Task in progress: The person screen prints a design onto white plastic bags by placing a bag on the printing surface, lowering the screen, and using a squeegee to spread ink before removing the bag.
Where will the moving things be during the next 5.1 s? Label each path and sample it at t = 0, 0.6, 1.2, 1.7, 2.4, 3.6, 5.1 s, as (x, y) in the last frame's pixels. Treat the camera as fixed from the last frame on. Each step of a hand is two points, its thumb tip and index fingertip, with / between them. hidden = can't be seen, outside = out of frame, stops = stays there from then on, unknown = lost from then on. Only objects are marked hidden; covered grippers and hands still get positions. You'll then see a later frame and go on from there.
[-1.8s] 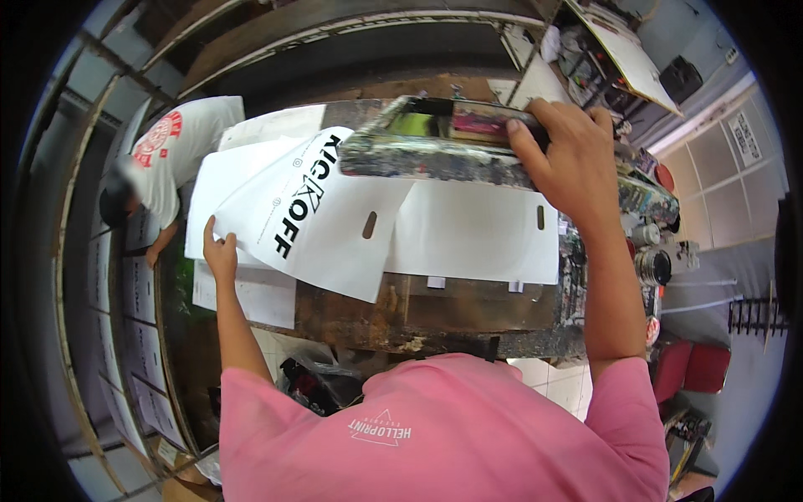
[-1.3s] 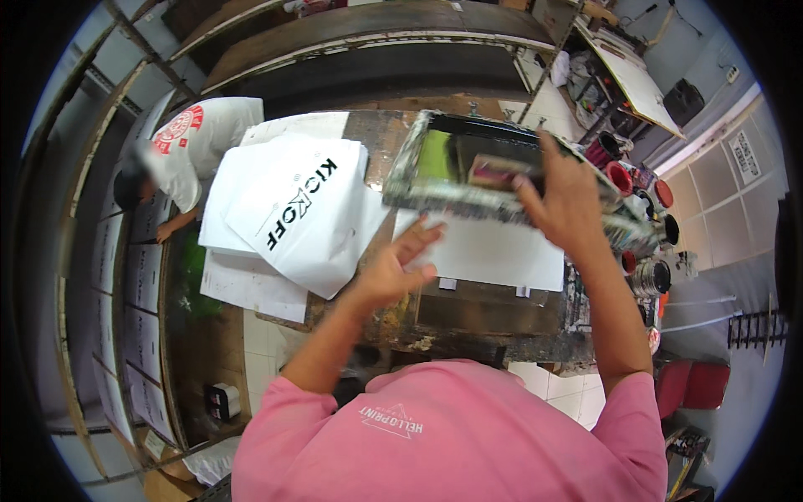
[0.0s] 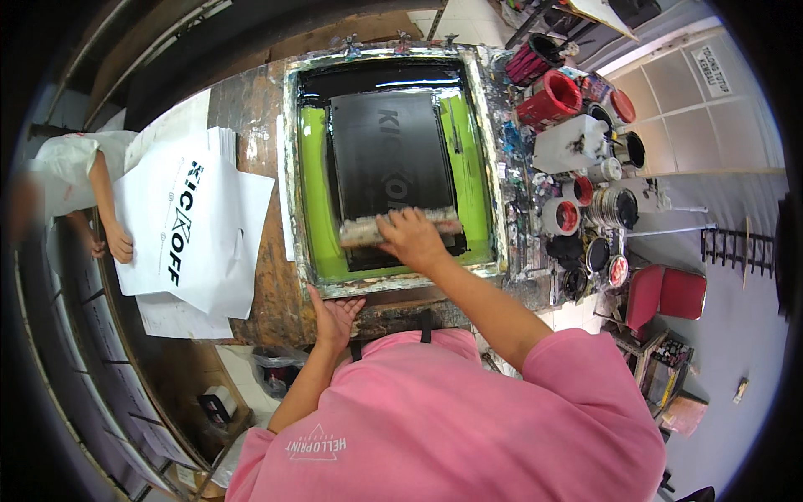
screen printing frame with green mesh: (394, 173) (402, 181) (377, 127) (315, 72) (352, 123) (391, 170) (365, 59)
wooden squeegee: (399, 228) (413, 257) (386, 105) (343, 34) (405, 110) (384, 112) outside
white plastic bag: hidden hidden (385, 205) (306, 217) (184, 216) stops
white plastic bag: hidden hidden hidden (414, 209) (414, 209) hidden (368, 163)
left hand: (306, 286)/(342, 280) (281, 291)/(334, 269) (368, 253)/(319, 222) (217, 256)/(192, 231) (287, 216)/(276, 184) (299, 286)/(334, 280) (342, 215)/(318, 192)
right hand: (383, 248)/(381, 220) (388, 274)/(399, 252) (353, 110)/(404, 86) (350, 36)/(399, 15) (404, 119)/(434, 41) (361, 124)/(371, 111) (346, 1)/outside

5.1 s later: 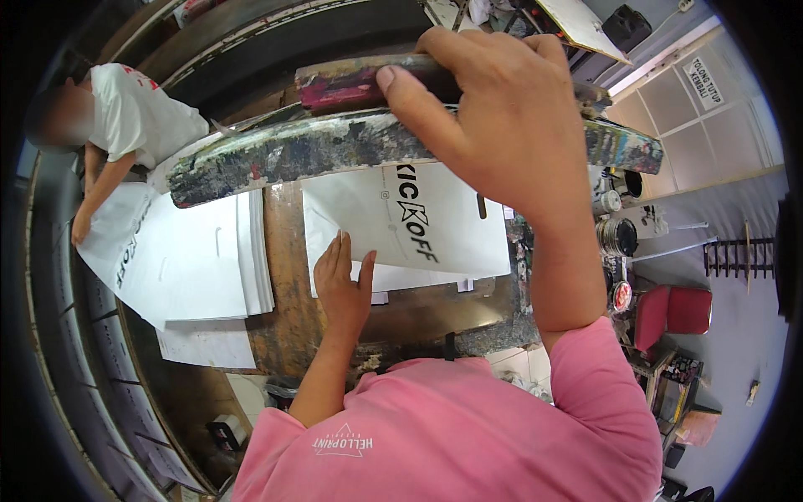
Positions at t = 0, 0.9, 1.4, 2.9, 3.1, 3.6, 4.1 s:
screen printing frame with green mesh: (408, 136) (373, 170) (427, 152) (531, 183) (514, 168) (507, 165) (496, 166)
wooden squeegee: (433, 82) (402, 136) (451, 102) (475, 162) (492, 150) (465, 148) (458, 146)
white plastic bag: (408, 220) (179, 267) (199, 264) stops
white plastic bag: (408, 279) (408, 279) (405, 239) (469, 313) (433, 240) (405, 230) (404, 231)
left hand: (366, 256)/(344, 235) (126, 315)/(110, 306) (429, 288)/(424, 258) (417, 210)/(386, 140) (426, 206)/(402, 131) (402, 204)/(374, 128) (401, 211)/(371, 133)
right hand: (394, 86)/(437, 61) (390, 140)/(426, 109) (400, 91)/(454, 96) (451, 192)/(457, 152) (480, 252)/(496, 239) (474, 249)/(503, 239) (479, 233)/(489, 233)

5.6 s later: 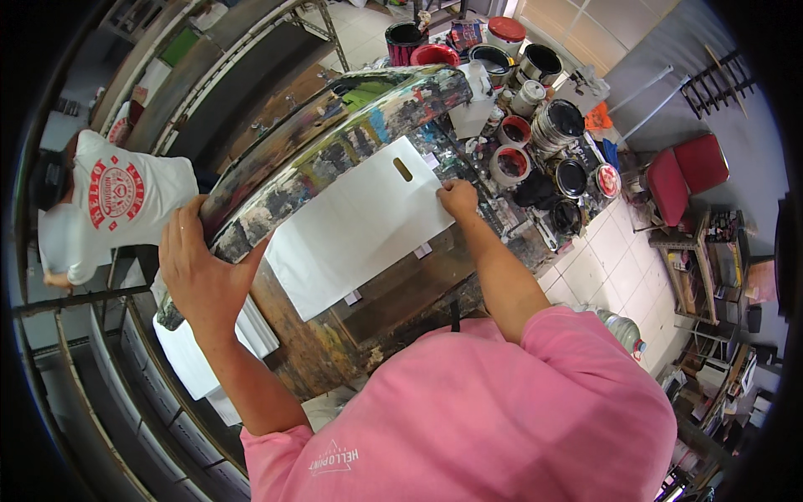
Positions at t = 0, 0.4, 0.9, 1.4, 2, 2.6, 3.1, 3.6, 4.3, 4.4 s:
screen printing frame with green mesh: (320, 144) (297, 176) (276, 210) (286, 216) (281, 219) (266, 220) (312, 220) (343, 211) (353, 211) (351, 211)
wooden squeegee: (276, 157) (271, 163) (264, 184) (278, 193) (262, 205) (248, 203) (333, 247) (344, 218) (330, 186) (347, 210)
white plastic bag: (358, 226) (360, 226) (316, 278) (316, 278) (359, 238) (358, 233) (355, 299) hidden hidden hidden
left hand: (262, 230)/(202, 199) (268, 228)/(207, 194) (281, 231)/(221, 197) (333, 246)/(260, 221) (407, 259)/(406, 258) (414, 260)/(411, 259) (248, 355)/(297, 309) (323, 329)/(356, 309) (326, 342)/(364, 328) (324, 342)/(363, 325)
right hand: (439, 192)/(444, 189) (440, 189)/(451, 185) (393, 186)/(409, 168) (268, 199)/(284, 166) (255, 200)/(278, 168) (251, 195)/(270, 161) (347, 250)/(337, 210) (356, 223)/(332, 213) (329, 201)/(324, 183) (347, 225)/(339, 205)

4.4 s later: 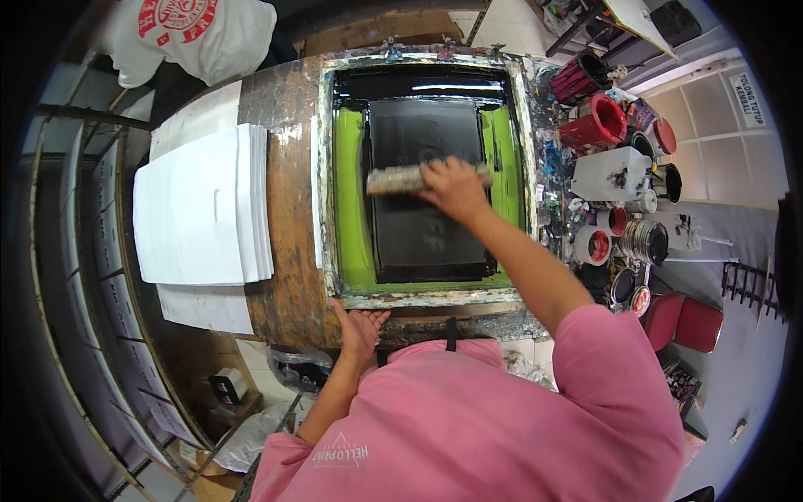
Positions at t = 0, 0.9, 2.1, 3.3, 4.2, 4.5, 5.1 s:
screen printing frame with green mesh: (427, 179) (437, 204) (427, 117) (438, 180) (426, 177) (426, 178) (438, 190)
wooden squeegee: (429, 179) (442, 276) (431, 61) (458, 190) (429, 198) (423, 121) (447, 283)
white plastic bag: hidden hidden (425, 214) (190, 285) (190, 285) (190, 285) hidden
left hand: (327, 299)/(368, 294) (297, 308)/(363, 289) (358, 232)/(341, 204) (276, 303)/(289, 229) (318, 291)/(353, 296) (318, 295)/(356, 294) (306, 299)/(356, 285)
right hand: (420, 194)/(425, 169) (430, 292)/(440, 272) (401, 68)/(492, 57) (436, 212)/(490, 146) (421, 213)/(419, 189) (410, 135)/(414, 118) (432, 293)/(443, 274)

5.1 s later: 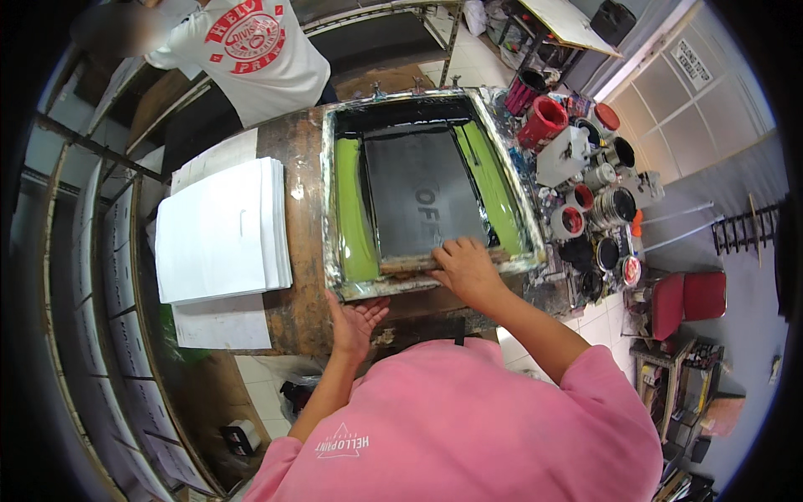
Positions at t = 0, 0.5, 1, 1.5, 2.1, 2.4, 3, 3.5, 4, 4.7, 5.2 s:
screen printing frame with green mesh: (424, 188) (401, 145) (404, 108) (393, 114) (390, 131) (381, 132) (410, 131) (411, 128) (402, 123) (417, 132) (390, 132)
wooden squeegee: (443, 261) (417, 123) (409, 73) (401, 86) (404, 104) (402, 95) (418, 100) (411, 99) (413, 85) (424, 96) (402, 89)
white plastic bag: (416, 231) (416, 231) (413, 191) (292, 243) (238, 239) (238, 247) (238, 247) (238, 247) (238, 247) (238, 247) hidden
white plastic bag: hidden hidden hidden (369, 218) (369, 218) (306, 250) (345, 232) (406, 211) (412, 201) (415, 208) (405, 205)
left hand: (324, 290)/(366, 286) (388, 276)/(355, 248) (362, 227)/(342, 209) (204, 279)/(185, 263) (229, 246)/(211, 240) (328, 307)/(315, 303) (346, 262)/(341, 258) (509, 193)/(500, 179) (443, 281)/(431, 240) (438, 288)/(423, 249) (440, 288)/(427, 248)
right hand: (432, 272)/(438, 254) (412, 123)/(432, 105) (400, 73)/(430, 59) (402, 81)/(434, 76) (412, 98)/(443, 87) (408, 94)/(436, 77) (407, 97)/(440, 87) (399, 98)/(431, 87) (401, 77)/(441, 84) (402, 83)/(441, 97) (404, 84)/(441, 93)

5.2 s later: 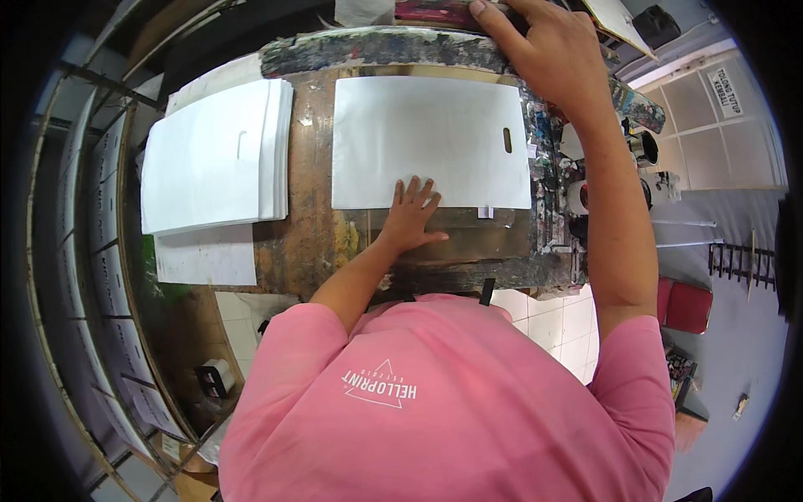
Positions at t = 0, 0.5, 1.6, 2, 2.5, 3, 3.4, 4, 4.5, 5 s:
screen printing frame with green mesh: (452, 53) (459, 110) (430, 147) (437, 142) (447, 140) (466, 107) (473, 62) (445, 30) (469, 76) (441, 137)
wooden squeegee: (477, 13) (465, 117) (436, 121) (441, 217) (449, 210) (471, 102) (477, 31) (465, 11) (470, 68) (443, 224)
white plastic bag: (429, 143) (464, 198) (464, 198) (464, 198) (464, 198) (464, 198) (460, 133) (298, 143) (196, 126) (196, 126)
left hand: (447, 238)/(439, 194) (260, 197)/(337, 153) (322, 242)/(352, 262) (324, 233)/(356, 244) (322, 228)/(361, 227) (393, 218)/(359, 180) (406, 181)/(377, 157) (219, 200)/(202, 177) (308, 169)/(311, 130) (337, 222)/(378, 228)
right hand: (485, 6)/(514, 30) (473, 134)/(479, 101) (423, 131)/(426, 113) (427, 229)/(429, 204) (431, 224)/(441, 207) (458, 108)/(483, 96) (466, 30)/(496, 23) (474, 6)/(501, 7) (460, 78)/(494, 28) (428, 238)/(433, 217)

